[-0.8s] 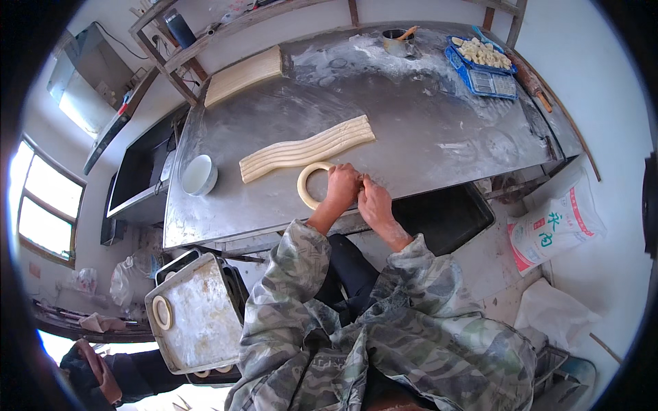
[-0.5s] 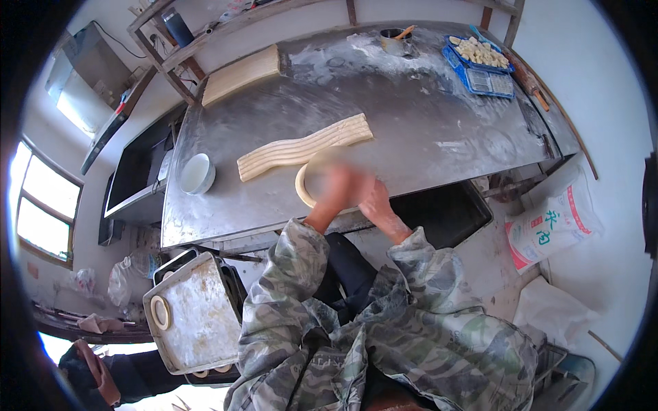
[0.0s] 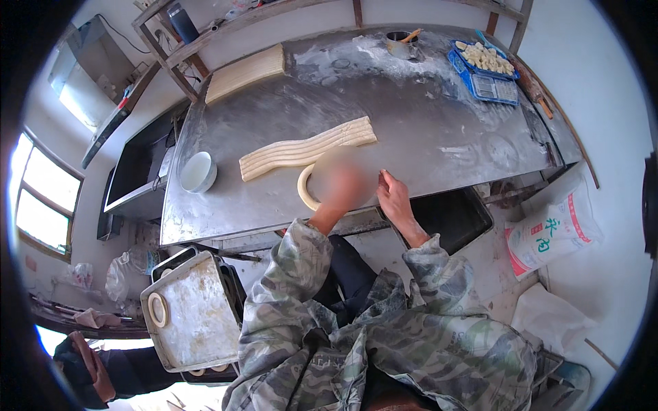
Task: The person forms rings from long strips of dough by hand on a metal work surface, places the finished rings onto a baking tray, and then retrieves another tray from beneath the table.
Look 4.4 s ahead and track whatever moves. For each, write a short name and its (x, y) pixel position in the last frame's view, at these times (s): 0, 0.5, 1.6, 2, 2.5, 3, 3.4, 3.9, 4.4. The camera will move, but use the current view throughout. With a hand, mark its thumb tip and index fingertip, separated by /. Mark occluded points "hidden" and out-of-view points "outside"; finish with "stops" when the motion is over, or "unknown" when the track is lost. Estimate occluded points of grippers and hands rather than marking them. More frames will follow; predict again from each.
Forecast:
dough ring with pinched joint: (325, 187) (324, 187) (325, 188) (326, 189) (328, 185) (279, 225) (183, 305) (170, 343) (173, 346)
left hand: (362, 178)/(360, 171) (352, 180)/(349, 173) (314, 178)/(305, 176) (316, 199)/(309, 198) (310, 181)/(309, 181) (262, 218)/(264, 209) (171, 306)/(170, 298) (183, 343)/(180, 342) (183, 346)/(183, 347)
right hand: (377, 182)/(379, 173) (369, 177)/(370, 167) (358, 157)/(360, 143) (351, 179)/(353, 169) (357, 186)/(354, 180) (309, 221)/(308, 214) (198, 292)/(201, 289) (202, 325)/(201, 323) (215, 287)/(214, 285)

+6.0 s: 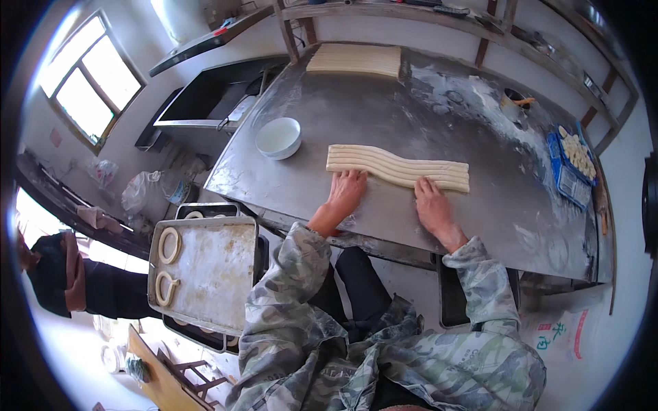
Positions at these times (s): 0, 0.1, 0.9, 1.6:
left hand: (362, 185)/(367, 172) (362, 187)/(368, 175) (359, 194)/(361, 188) (371, 195)/(369, 186)
right hand: (424, 197)/(423, 181) (423, 201)/(421, 186) (427, 208)/(429, 186) (442, 198)/(446, 189)

